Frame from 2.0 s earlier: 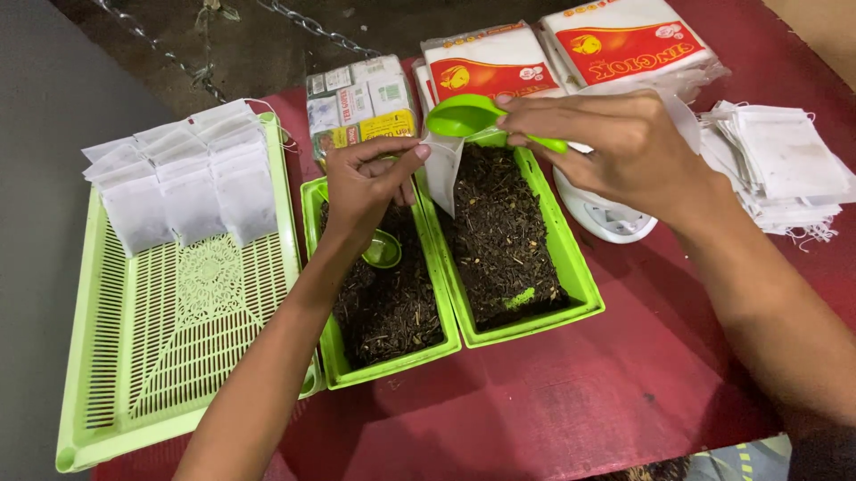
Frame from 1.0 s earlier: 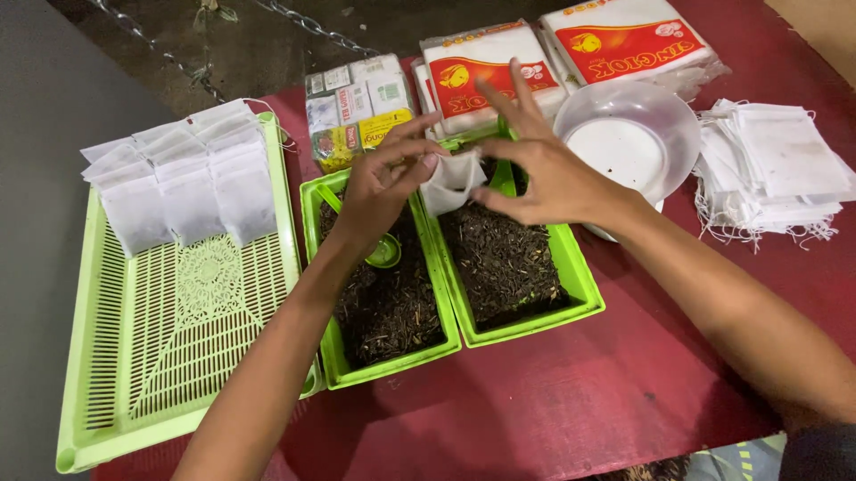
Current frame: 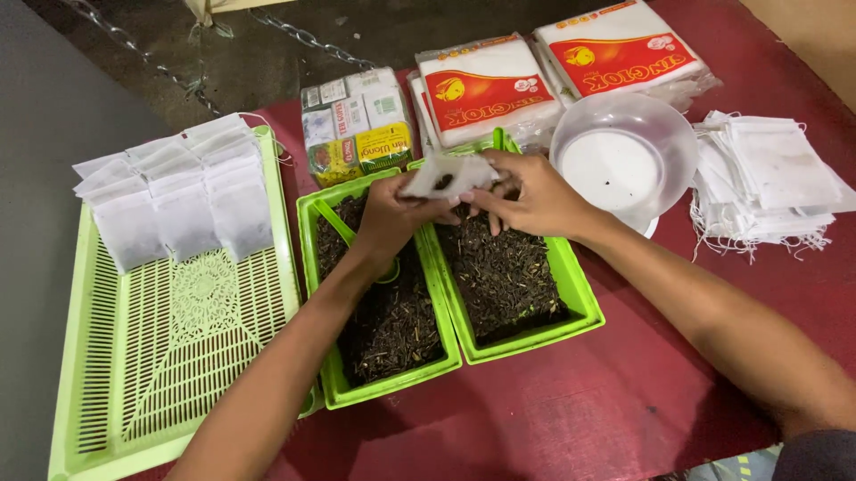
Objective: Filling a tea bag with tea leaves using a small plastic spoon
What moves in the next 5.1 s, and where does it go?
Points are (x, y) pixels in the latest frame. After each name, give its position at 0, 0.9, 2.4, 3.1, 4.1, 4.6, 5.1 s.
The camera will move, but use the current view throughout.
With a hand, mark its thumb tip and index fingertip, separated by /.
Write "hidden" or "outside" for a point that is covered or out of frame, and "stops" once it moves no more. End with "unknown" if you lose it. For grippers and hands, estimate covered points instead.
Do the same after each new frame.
white drawstring tea bag: (448, 176) (459, 162) (453, 196) (462, 152) (470, 154) (464, 152) (469, 210)
left hand: (456, 205)/(449, 182) (465, 207)/(455, 187) (447, 192)/(446, 178) (454, 179)/(455, 188) (462, 194)/(454, 177) (455, 182)/(456, 176) (449, 193)/(449, 173)
right hand: (471, 197)/(455, 177) (479, 199)/(497, 200) (481, 196)/(475, 176) (470, 171)/(484, 185) (478, 202)/(484, 180) (477, 187)/(482, 187) (474, 205)/(469, 179)

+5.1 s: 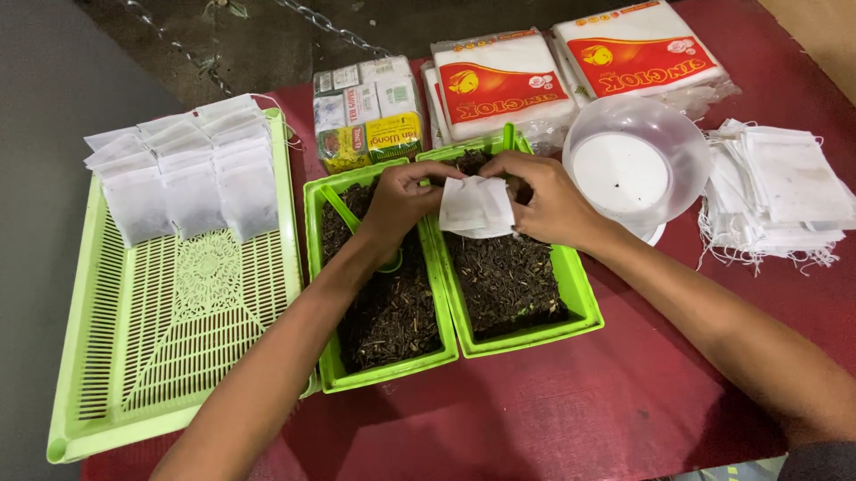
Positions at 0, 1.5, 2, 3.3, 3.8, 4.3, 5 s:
white drawstring tea bag: (476, 206) (459, 199) (462, 158) (481, 168) (484, 178) (478, 150) (489, 167)
left hand: (457, 187)/(458, 167) (454, 185)/(460, 173) (470, 181)/(465, 186) (466, 186)/(463, 166) (464, 189)/(462, 173) stops
right hand: (481, 200)/(478, 174) (487, 194)/(479, 172) (477, 183)/(486, 191) (500, 173)/(485, 168) (490, 183)/(480, 187) (488, 169)/(477, 157) (496, 174)/(493, 162)

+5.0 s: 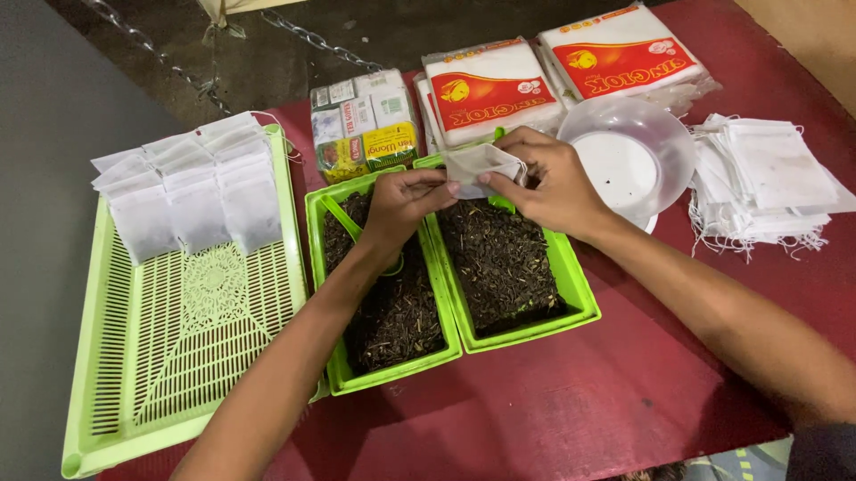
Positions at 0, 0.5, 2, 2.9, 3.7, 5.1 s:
white drawstring tea bag: (481, 168) (479, 165) (460, 180) (447, 176) stops
green plastic spoon: (502, 195) (502, 195) (496, 177) (509, 145) (527, 151) (534, 177)
left hand: (461, 185)/(456, 179) (466, 187)/(448, 165) (441, 166)/(429, 165) (428, 161)/(420, 156) (428, 160)/(424, 152) (426, 165)/(429, 155)
right hand: (489, 174)/(486, 163) (471, 173)/(485, 163) (499, 167)/(506, 138) (519, 155)/(509, 146) (531, 155)/(529, 138) (530, 159)/(536, 140)

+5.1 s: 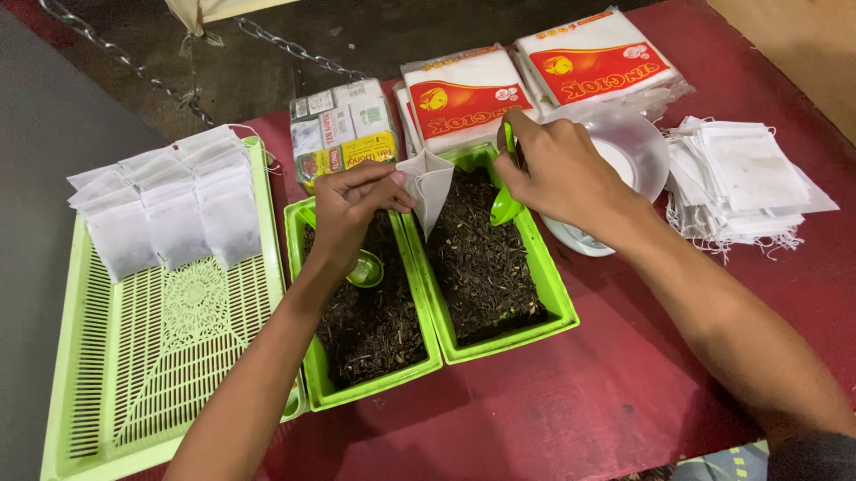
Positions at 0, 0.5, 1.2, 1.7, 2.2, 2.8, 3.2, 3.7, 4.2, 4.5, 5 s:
white drawstring tea bag: (427, 188) (428, 191) (428, 191) (431, 192) (440, 194) (445, 201) (443, 200) (440, 191) (426, 185) stops
green plastic spoon: (508, 187) (504, 170) (511, 169) (500, 176) (518, 133) (498, 125) (485, 130) (478, 129) (510, 185) (500, 200) (498, 183)
left hand: (401, 176)/(405, 167) (405, 178)/(406, 170) (411, 181)/(399, 173) (414, 185)/(403, 179) (420, 187)/(419, 185) (422, 189)/(423, 185) (423, 189)/(423, 181) (417, 183)/(418, 180) (403, 172)/(404, 166) stops
right hand: (503, 169)/(510, 149) (509, 146)/(513, 127) (511, 142)/(512, 133) (504, 151)/(499, 146) (543, 89)/(539, 86) (523, 95)/(528, 94) (502, 126)/(507, 115) (506, 152)/(497, 144) (499, 162)/(538, 163) (495, 187)/(509, 175) (502, 171)/(506, 162)

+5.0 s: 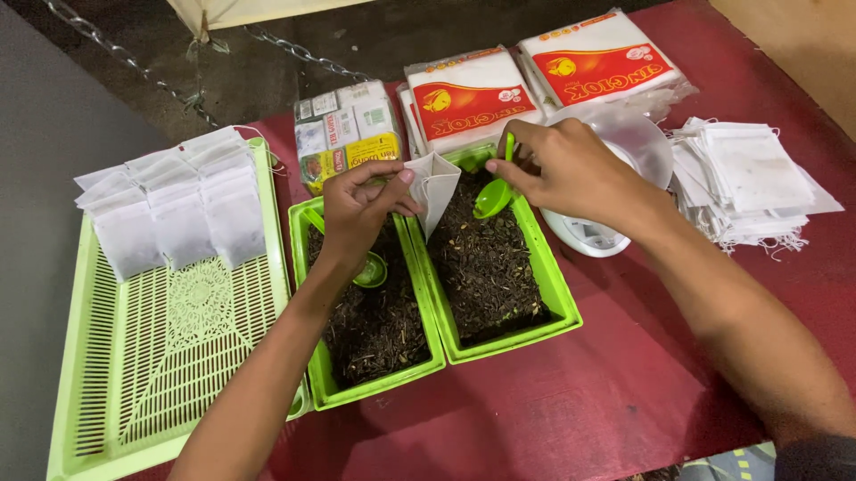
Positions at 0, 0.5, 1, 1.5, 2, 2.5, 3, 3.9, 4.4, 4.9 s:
green plastic spoon: (500, 184) (505, 161) (518, 128) (504, 167) (499, 166) (498, 167) (489, 169) (505, 138) (506, 121) (491, 134)
left hand: (406, 173)/(406, 167) (406, 174)/(408, 169) (415, 181)/(413, 174) (406, 171)/(401, 170) (406, 172)/(401, 170) (407, 172)/(402, 171) (407, 171)/(402, 170) (413, 181)/(405, 174) (420, 184)/(418, 181) (418, 183)/(418, 178)
right hand: (504, 172)/(509, 163) (510, 147)/(511, 138) (532, 98)/(541, 101) (511, 151)/(513, 142) (504, 155)/(507, 146) (503, 156)/(505, 146) (499, 159)/(500, 149) (514, 113)/(524, 114) (526, 98)/(534, 93) (503, 129)/(514, 113)

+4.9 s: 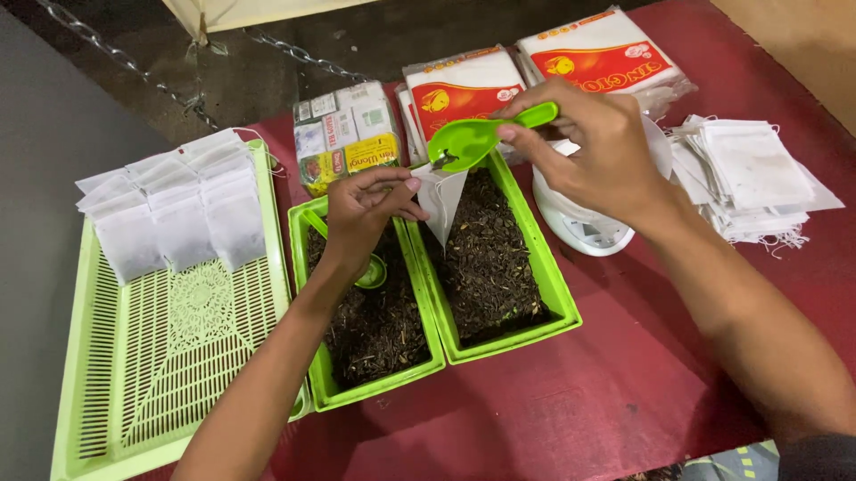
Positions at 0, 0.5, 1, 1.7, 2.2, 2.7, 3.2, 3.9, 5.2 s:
white drawstring tea bag: (440, 199) (434, 186) (416, 172) (406, 167) (414, 174) stops
green plastic spoon: (488, 134) (480, 130) (482, 145) (468, 171) (477, 154) (465, 166) (469, 168) (477, 166) (476, 177)
left hand: (417, 183)/(417, 179) (409, 178)/(407, 175) (401, 164)/(391, 157) (380, 162)/(380, 152) (393, 163)/(389, 155) (397, 166)/(390, 157) stops
right hand: (501, 129)/(511, 112) (500, 160)/(494, 142) (498, 146)/(488, 136) (480, 182)/(467, 175) (488, 160)/(483, 150) (479, 171)/(471, 162) (484, 172)/(477, 158) (492, 161)/(484, 146) (495, 170)/(486, 160)

